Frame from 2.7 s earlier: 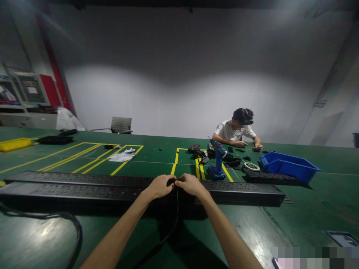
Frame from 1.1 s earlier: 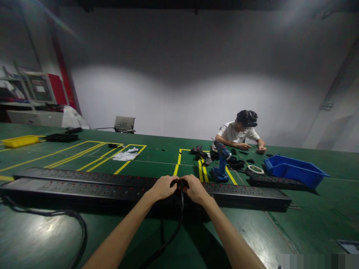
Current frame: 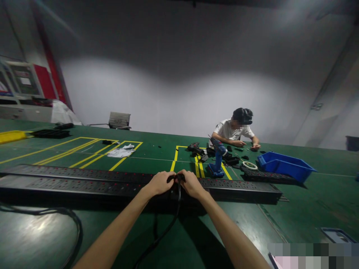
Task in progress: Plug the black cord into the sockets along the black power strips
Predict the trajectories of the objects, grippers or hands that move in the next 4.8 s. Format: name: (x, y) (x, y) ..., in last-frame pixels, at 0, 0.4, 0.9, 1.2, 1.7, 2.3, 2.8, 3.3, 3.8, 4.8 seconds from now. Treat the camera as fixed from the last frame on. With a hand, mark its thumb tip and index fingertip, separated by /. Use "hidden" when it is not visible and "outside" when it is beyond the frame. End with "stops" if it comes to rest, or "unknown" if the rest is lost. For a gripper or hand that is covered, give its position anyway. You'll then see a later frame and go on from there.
black power cord with plug: (179, 178) (179, 178) (179, 178) (180, 178) (179, 177) (182, 176) (182, 175) (182, 176) (182, 174) (173, 191)
right hand: (181, 180)/(179, 175) (181, 181)/(178, 175) (181, 182)/(178, 175) (180, 182)/(177, 172) (180, 180)/(176, 174) (179, 178)/(178, 171) (182, 179)/(179, 171) (180, 179)/(179, 173) (180, 177)/(178, 169) (177, 197)/(166, 187)

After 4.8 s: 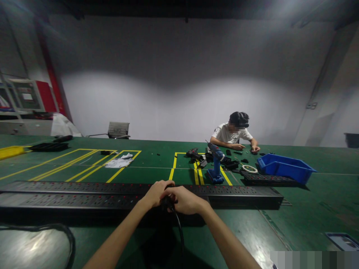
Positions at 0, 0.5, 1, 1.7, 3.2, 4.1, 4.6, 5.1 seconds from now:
black power cord with plug: (168, 201) (172, 225) (171, 235) stops
left hand: (171, 195)/(175, 187) (172, 189)/(175, 185) (172, 189)/(175, 185) (172, 188)/(176, 185) (176, 184)/(175, 186) (175, 184)/(174, 186) (174, 183)/(173, 186) (169, 183)/(168, 186)
right hand: (172, 208)/(161, 197) (183, 230)/(167, 227) (188, 214)/(180, 206) (220, 179)/(220, 181) (231, 178)/(232, 177) (269, 193)/(284, 197) (269, 192)/(280, 195) (266, 191)/(275, 195)

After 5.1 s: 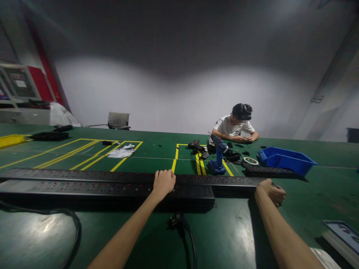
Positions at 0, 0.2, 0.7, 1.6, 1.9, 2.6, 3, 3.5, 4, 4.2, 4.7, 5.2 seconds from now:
black power cord with plug: (177, 220) (177, 220) (177, 220) (178, 218) (176, 210) (191, 169) (181, 174) (174, 175) stops
left hand: (174, 173)/(172, 175) (172, 173)/(171, 175) (171, 173)/(171, 174) (171, 173)/(172, 174) (171, 173)/(172, 173) (178, 175)/(181, 163) (181, 176)/(184, 166) (181, 174)/(182, 170) (182, 176)/(182, 171) stops

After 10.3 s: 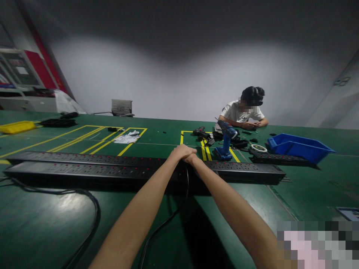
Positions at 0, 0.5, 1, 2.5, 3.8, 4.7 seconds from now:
left hand: (195, 152)/(188, 151) (195, 152)/(186, 151) (191, 147)/(188, 151) (181, 159)/(184, 160) stops

